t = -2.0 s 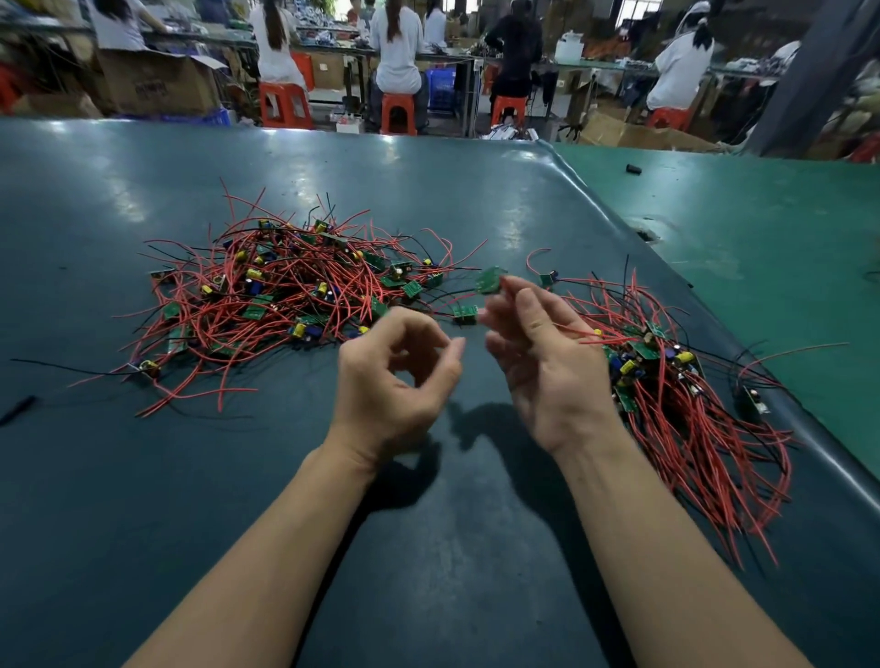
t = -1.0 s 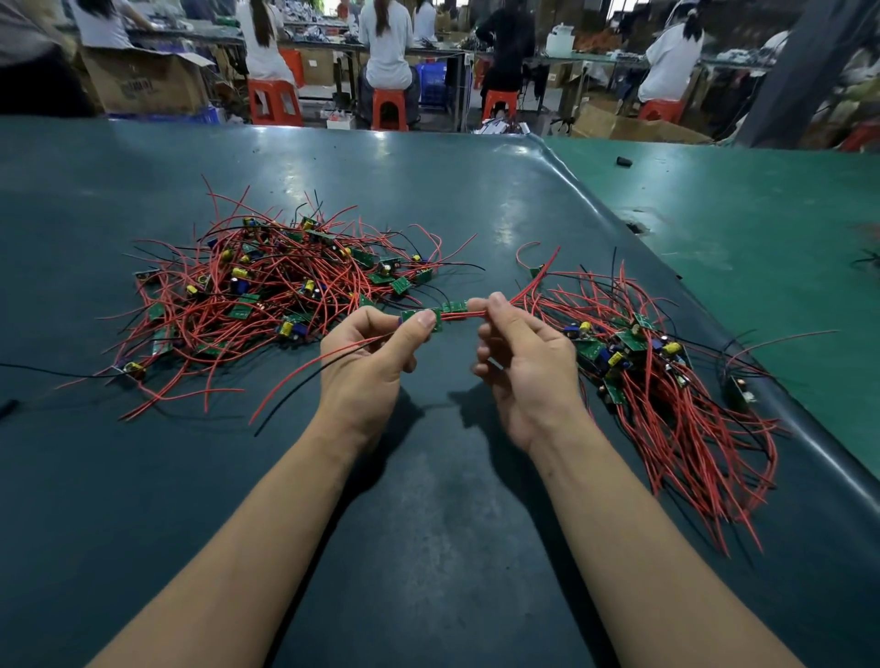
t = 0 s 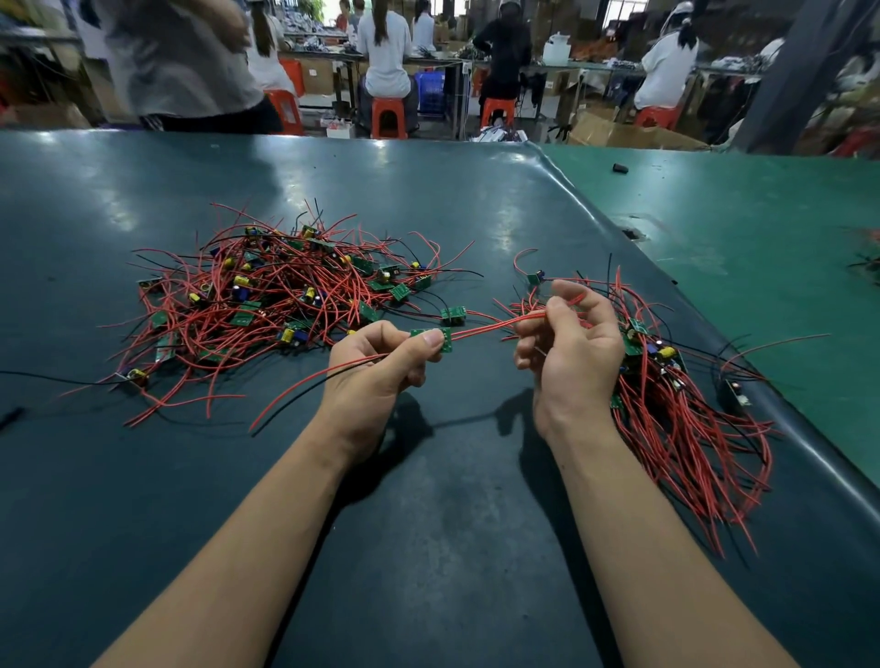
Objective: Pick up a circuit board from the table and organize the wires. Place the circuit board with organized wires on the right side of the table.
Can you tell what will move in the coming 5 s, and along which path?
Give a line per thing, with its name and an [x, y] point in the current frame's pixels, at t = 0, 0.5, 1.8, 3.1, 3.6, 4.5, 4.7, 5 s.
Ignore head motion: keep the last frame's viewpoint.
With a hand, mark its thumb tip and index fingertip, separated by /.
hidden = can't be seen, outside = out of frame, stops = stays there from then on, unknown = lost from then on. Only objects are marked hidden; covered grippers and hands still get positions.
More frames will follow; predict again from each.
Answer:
small green circuit board with red and black wires: [436, 340] [420, 328] [450, 345] [424, 323] [458, 310] [517, 274] [616, 282] [610, 296]
left hand: [439, 336]/[419, 359] [420, 325]/[401, 356] [465, 343]/[429, 360] [426, 321]/[400, 343] [429, 320]/[428, 336] [380, 308]/[379, 351] [379, 310]/[378, 352] [350, 311]/[341, 326]
right hand: [552, 304]/[555, 292] [584, 298]/[581, 292] [528, 300]/[521, 299] [558, 280]/[526, 294] [441, 338]/[441, 341] [520, 291]/[547, 248] [537, 316]/[638, 272] [532, 336]/[584, 306]

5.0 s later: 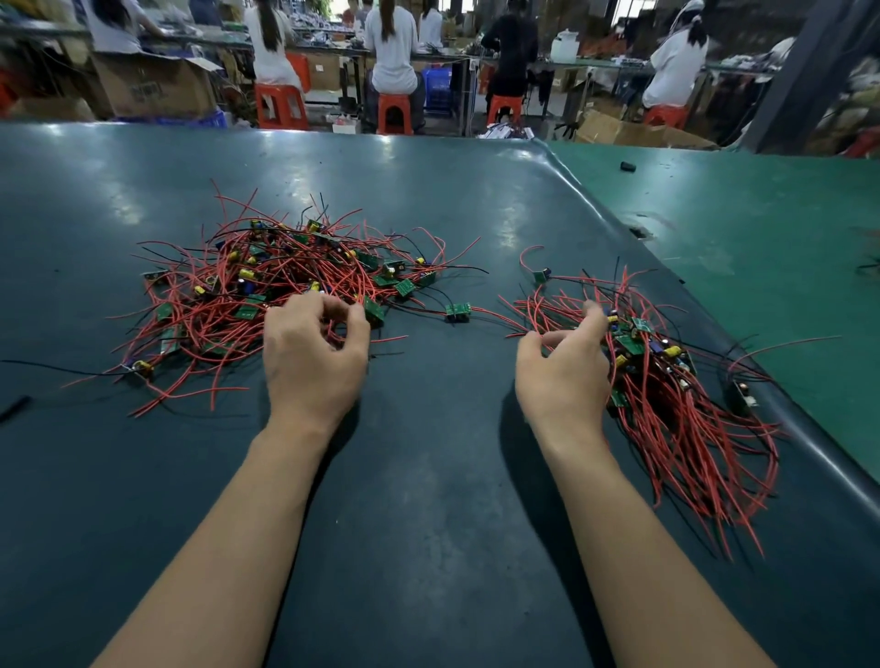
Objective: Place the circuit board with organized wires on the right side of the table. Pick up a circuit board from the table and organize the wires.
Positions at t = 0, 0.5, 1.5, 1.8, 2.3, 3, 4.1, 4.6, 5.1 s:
small green circuit board with red and black wires: [619, 293] [608, 316] stops
small green circuit board with red and black wires: [308, 334] [321, 341] [511, 314] [498, 314] [429, 330] [445, 347] [425, 333] [451, 339] [416, 321]
left hand: [355, 305]/[346, 319] [327, 337]/[313, 324] [428, 340]/[429, 326] [454, 347]/[450, 328] [425, 334]/[432, 323] [444, 354]/[449, 340] [425, 334]/[427, 329] [449, 351]/[457, 326] [412, 316]/[422, 317]
right hand: [538, 333]/[591, 304] [489, 337]/[479, 349] [526, 297]/[511, 311] [509, 297]/[503, 303] [458, 330]/[455, 321] [452, 325]/[455, 334] [574, 295]/[541, 313] [468, 315]/[460, 332] [538, 285]/[521, 301]

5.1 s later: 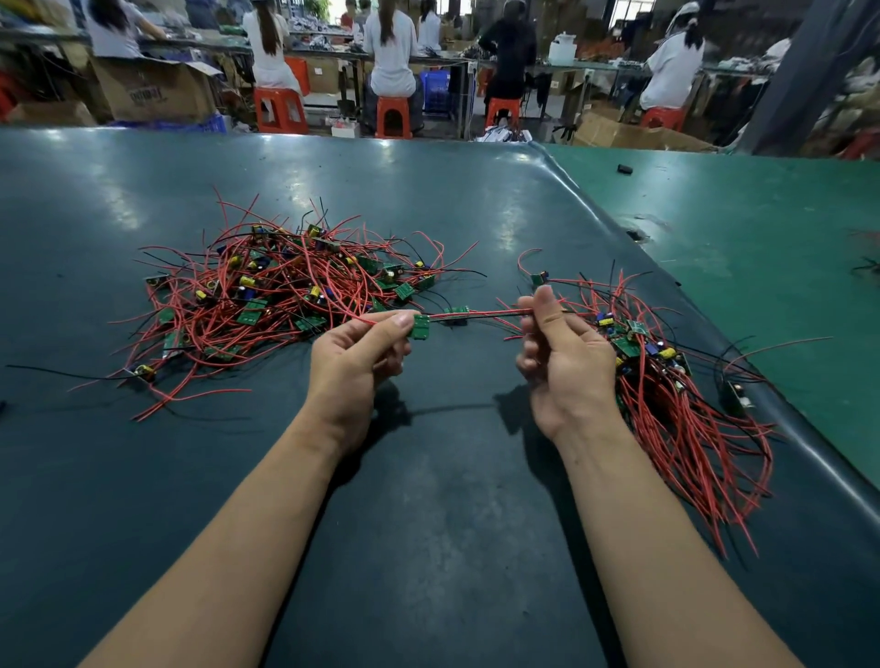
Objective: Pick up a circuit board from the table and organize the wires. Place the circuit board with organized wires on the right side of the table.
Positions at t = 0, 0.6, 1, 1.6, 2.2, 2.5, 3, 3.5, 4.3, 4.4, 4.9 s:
small green circuit board with red and black wires: [415, 325] [401, 321] [436, 333] [444, 349] [440, 352] [445, 365] [444, 369] [446, 360] [495, 295] [567, 281] [618, 346]
left hand: [411, 320]/[420, 321] [399, 320]/[392, 292] [436, 353]/[435, 309] [450, 359]/[445, 335] [443, 361]/[439, 340] [451, 370]/[444, 356] [452, 373]/[439, 364] [450, 366]/[441, 351] [418, 322]/[408, 288] [377, 305]/[366, 270] [345, 344]/[321, 326]
right hand: [535, 289]/[518, 305] [397, 352]/[409, 314] [462, 320]/[444, 319] [475, 312]/[458, 326] [485, 313]/[475, 324] [508, 308]/[495, 318] [553, 298]/[537, 309] [565, 300]/[548, 309] [487, 305]/[488, 303] [560, 283]/[563, 292] [574, 312]/[550, 318]

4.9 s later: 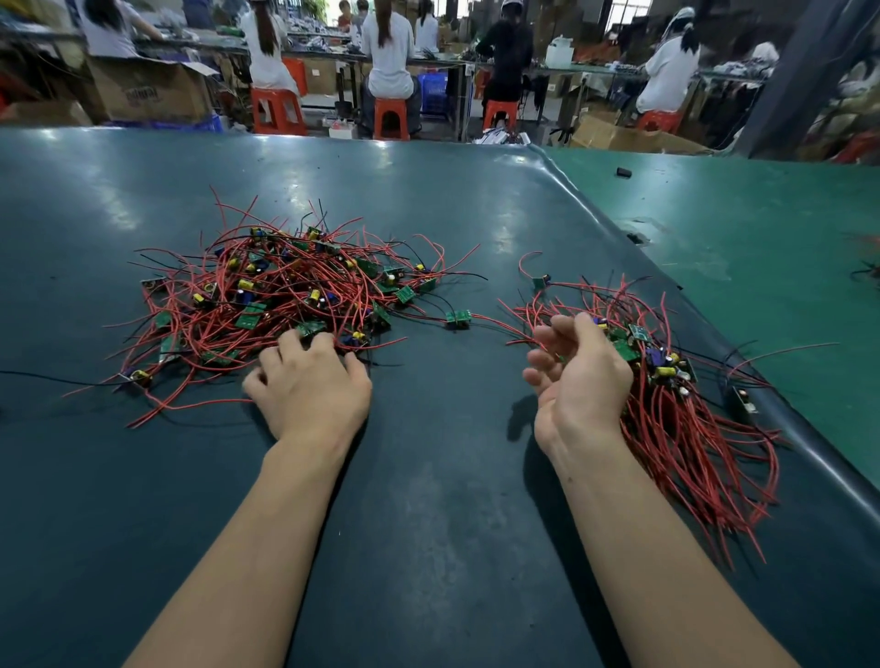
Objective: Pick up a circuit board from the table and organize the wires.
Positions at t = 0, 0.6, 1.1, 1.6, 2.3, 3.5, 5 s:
small green circuit board with red and black wires: [355, 339] [415, 322] [491, 321] [456, 343] [444, 367] [422, 360] [452, 352]
left hand: [346, 348]/[321, 330] [414, 337]/[414, 345] [441, 328]/[449, 361] [451, 335]/[453, 349] [441, 355]/[420, 377] [420, 348]/[395, 372] [448, 358]/[454, 336]
right hand: [578, 317]/[554, 323] [485, 333]/[482, 331] [502, 315]/[507, 310] [463, 327]/[459, 327] [529, 303]/[516, 319] [523, 302]/[519, 308] [453, 335]/[451, 341]

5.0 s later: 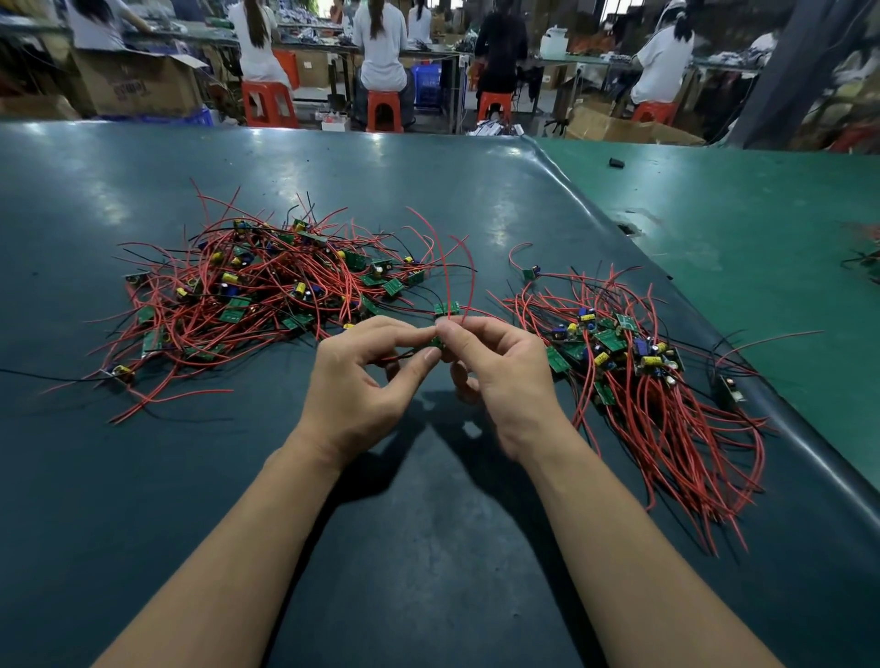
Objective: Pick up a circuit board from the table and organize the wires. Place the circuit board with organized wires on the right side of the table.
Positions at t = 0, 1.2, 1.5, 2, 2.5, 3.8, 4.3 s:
small green circuit board with red and black wires: [436, 343] [434, 343] [431, 350] [436, 354] [416, 342] [416, 326] [459, 306]
left hand: [434, 349]/[439, 327] [441, 355]/[436, 329] [437, 358]/[432, 335] [445, 363]/[438, 339] [428, 349]/[421, 329] [425, 332]/[418, 308] [412, 331]/[411, 283]
right hand: [438, 326]/[436, 332] [510, 305]/[491, 317] [529, 305]/[528, 318] [548, 306]/[553, 321] [566, 292]/[551, 296] [512, 274]/[485, 298] [468, 299]/[458, 318]

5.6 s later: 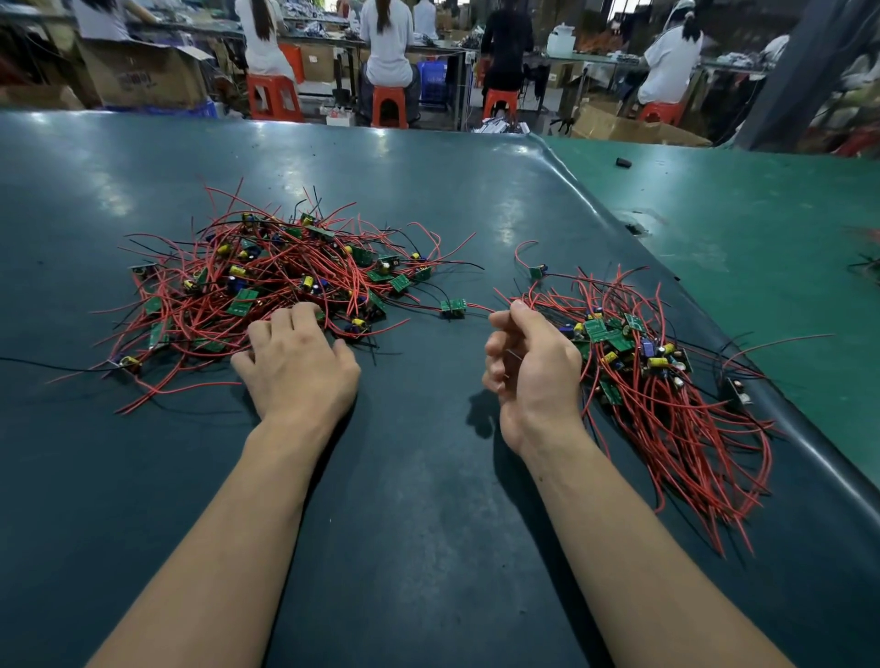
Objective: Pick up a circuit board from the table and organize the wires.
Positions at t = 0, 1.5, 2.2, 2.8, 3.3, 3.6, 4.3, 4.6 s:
small green circuit board with red and black wires: [315, 315] [431, 334] [439, 314] [422, 311] [379, 291] [414, 311] [397, 288] [359, 287]
left hand: [337, 335]/[312, 312] [428, 321]/[445, 321] [419, 316]/[424, 304] [426, 327]/[412, 303] [389, 301]/[376, 291] [420, 323]/[407, 304] [385, 293]/[382, 286] [343, 268]/[347, 282]
right hand: [510, 305]/[491, 323] [446, 319]/[439, 324] [457, 308]/[456, 317] [498, 293]/[488, 310] [572, 285]/[547, 290] [453, 316]/[439, 321] [547, 288]/[528, 297] [565, 278]/[541, 292]

